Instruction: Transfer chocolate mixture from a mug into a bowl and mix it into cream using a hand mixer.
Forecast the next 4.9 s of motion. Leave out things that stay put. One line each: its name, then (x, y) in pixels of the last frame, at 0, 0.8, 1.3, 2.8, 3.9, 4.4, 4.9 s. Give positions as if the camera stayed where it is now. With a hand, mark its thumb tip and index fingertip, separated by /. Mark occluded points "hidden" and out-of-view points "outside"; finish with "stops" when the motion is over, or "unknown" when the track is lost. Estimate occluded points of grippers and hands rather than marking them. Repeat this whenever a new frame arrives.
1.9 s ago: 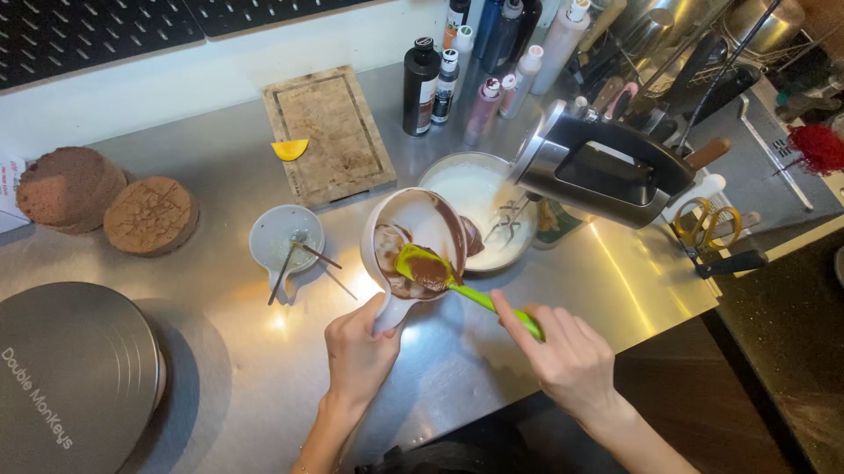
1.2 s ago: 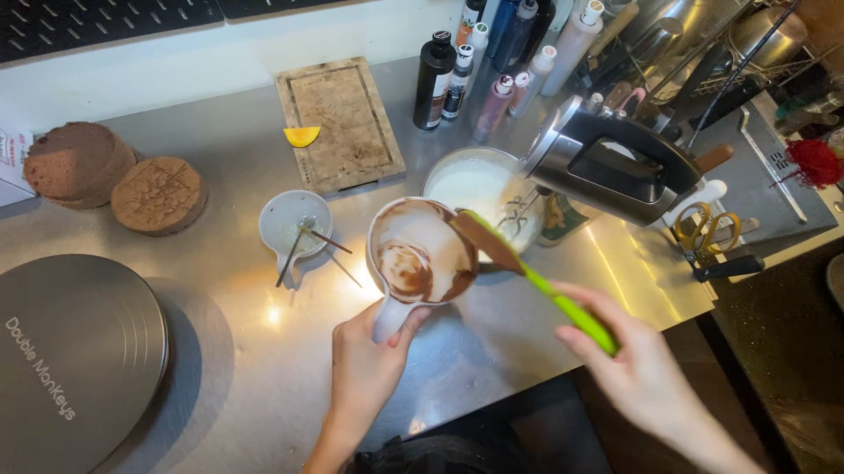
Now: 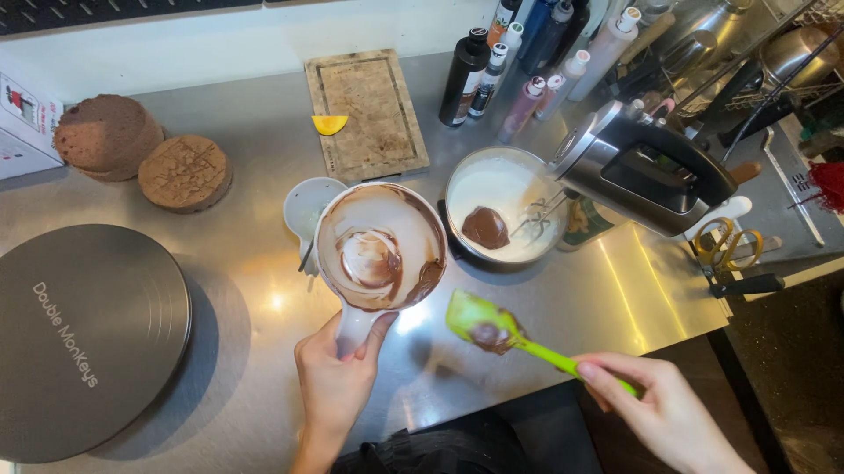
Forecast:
white mug with chocolate residue: (380, 250) (417, 268) (446, 259) (424, 249) (523, 197) (519, 181) (507, 158)
green silicone spatula: (534, 349) (536, 308) (633, 296) (535, 236) (652, 98) (609, 161) (681, 81)
left hand: (390, 316)/(377, 319) (423, 334)/(415, 314) (462, 329)/(445, 316) (436, 296)/(423, 299) (430, 307)/(431, 292) (440, 266)/(447, 260) (425, 281)/(428, 264)
right hand: (587, 376)/(572, 370) (574, 335)/(587, 309) (702, 314)/(700, 281) (562, 258)/(562, 250) (730, 127)/(744, 51) (692, 146)/(665, 106) (729, 93)/(739, 21)

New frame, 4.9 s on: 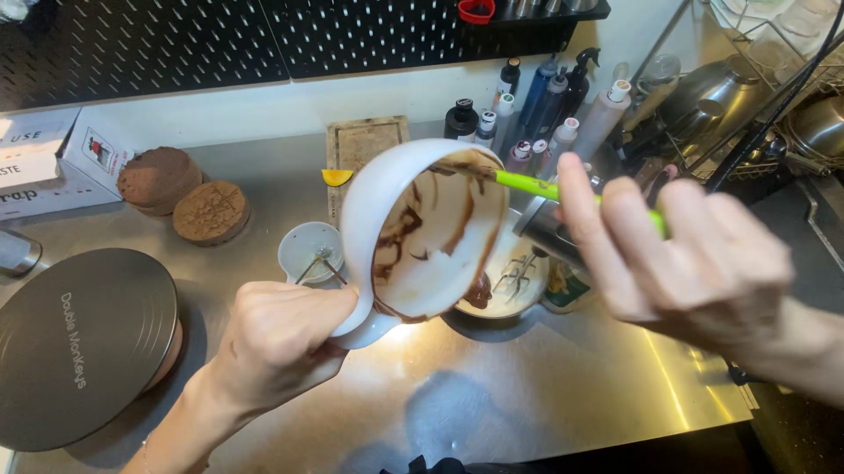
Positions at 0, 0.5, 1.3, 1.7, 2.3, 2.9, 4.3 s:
white mug with chocolate residue: (422, 234) (410, 233) (391, 256) (397, 275) (349, 274) (359, 295) (368, 301)
green silicone spatula: (534, 186) (442, 328) (476, 317) (446, 312) (510, 346) (503, 293) (480, 291)
left hand: (335, 337)/(328, 323) (358, 325)/(347, 325) (365, 343)/(362, 331) (374, 361)/(376, 347) (369, 333)/(354, 344) (366, 365)/(365, 368) (347, 398)/(329, 396)
right hand: (580, 198)/(569, 142) (501, 333)/(479, 316) (559, 350)/(509, 308) (509, 351)/(492, 345) (540, 384)/(525, 367) (534, 335)/(529, 303) (541, 327)/(540, 282)

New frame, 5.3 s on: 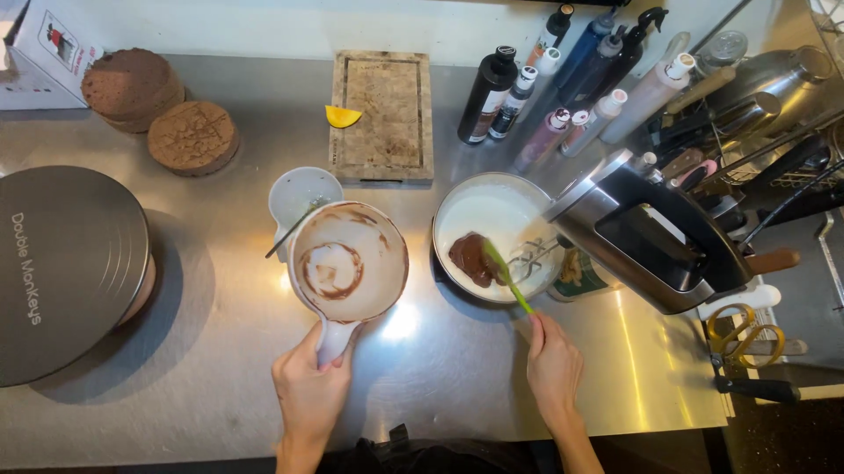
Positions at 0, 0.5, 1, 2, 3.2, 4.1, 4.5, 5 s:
white mug with chocolate residue: (348, 263) (434, 264) (447, 261) (434, 211) (378, 200) (344, 226) (382, 236) (420, 235)
green silicone spatula: (510, 283) (525, 275) (526, 207) (502, 216) (486, 274) (517, 288) (525, 279) (492, 308)
left hand: (354, 331)/(340, 325) (414, 318)/(409, 305) (366, 326)/(394, 313) (341, 307)/(332, 302) (343, 299)/(345, 282) (331, 329)/(331, 313) (349, 341)/(348, 328) (372, 319)/(360, 330)
right hand: (539, 319)/(538, 313) (569, 311)/(566, 281) (615, 243)/(562, 180) (635, 219)/(580, 164) (573, 317)/(526, 266) (546, 329)/(539, 300) (591, 319)/(592, 277) (556, 343)/(540, 325)

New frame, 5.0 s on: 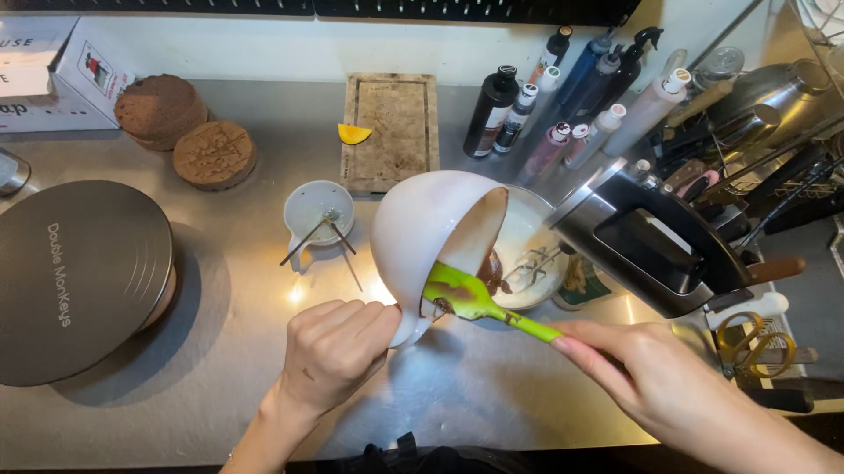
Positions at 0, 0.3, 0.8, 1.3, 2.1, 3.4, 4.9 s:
white mug with chocolate residue: (435, 244) (437, 242) (356, 236) (397, 236) (392, 234) (366, 271) (378, 299)
green silicone spatula: (504, 315) (492, 276) (543, 302) (526, 327) (517, 292) (534, 306) (335, 321)
left hand: (389, 323)/(379, 332) (396, 334)/(407, 311) (343, 325)/(336, 315) (362, 330)/(363, 318) (397, 312)/(390, 311) (373, 332)/(365, 351) (353, 358)/(342, 340)
right hand: (567, 349)/(551, 332) (537, 319)/(535, 279) (588, 352)/(580, 309) (583, 367)/(574, 325) (554, 354)/(539, 323) (556, 333)/(559, 323) (384, 407)/(397, 380)

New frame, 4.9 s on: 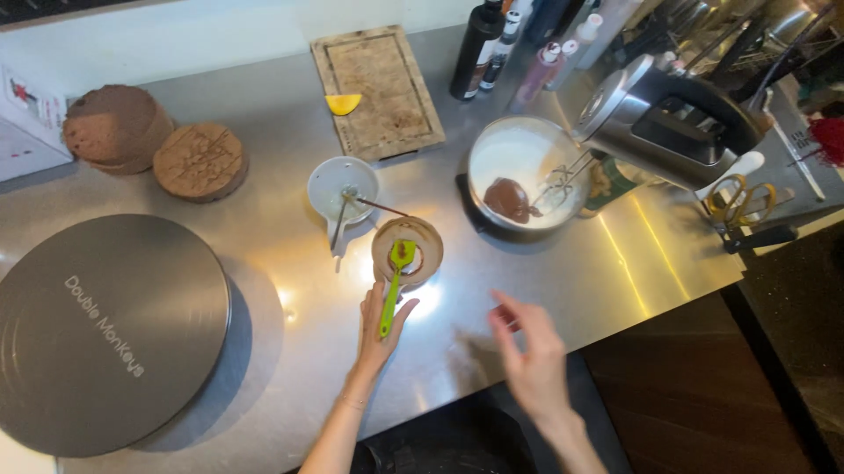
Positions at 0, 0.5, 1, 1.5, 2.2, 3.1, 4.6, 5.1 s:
black and silver hand mixer: (666, 125) (639, 127) (637, 114) (629, 119) (613, 137) (627, 132) (628, 153) (635, 162)
left hand: (416, 305)/(397, 294) (461, 349)/(450, 337) (632, 211)/(581, 192) (647, 214)/(620, 195) (499, 208)/(480, 198) (502, 207)/(488, 201) (500, 231)/(496, 231) (533, 245)/(536, 249)
right hand: (494, 321)/(498, 294) (640, 102)/(659, 48) (633, 74)/(633, 42) (635, 60)/(633, 63) (602, 114)/(615, 80) (609, 110)/(615, 78) (617, 116)/(622, 94) (622, 128)/(634, 98)

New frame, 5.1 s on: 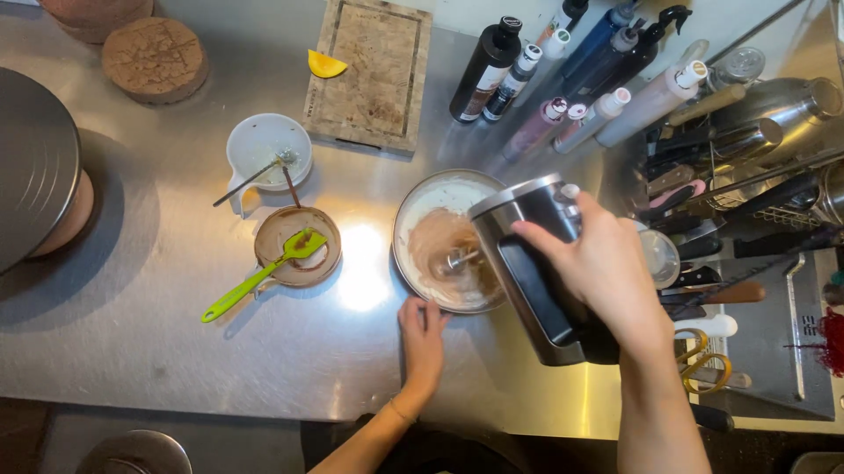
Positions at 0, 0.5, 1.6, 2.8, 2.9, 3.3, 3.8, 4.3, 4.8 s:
black and silver hand mixer: (543, 270) (521, 219) (566, 283) (533, 226) (545, 244) (525, 208) (550, 254) (522, 245) (526, 234)
metal mixing bowl of cream: (460, 242) (464, 240) (467, 236) (460, 225) (462, 228) (464, 229) (465, 225) stops
left hand: (428, 302)/(431, 307) (410, 270)/(397, 242) (422, 284)/(400, 262) (410, 260)/(387, 240) (430, 286)/(401, 264) (437, 289)/(408, 265) (405, 256)/(400, 234) (420, 271)/(405, 249) (438, 281)/(412, 260)
right hand: (518, 224)/(560, 199) (506, 165)/(551, 145) (528, 253)/(573, 225) (516, 186)/(551, 157) (518, 206)/(548, 176) (511, 165)/(553, 146) (513, 229)/(552, 206) (496, 211)/(527, 181) (504, 202)/(536, 178)

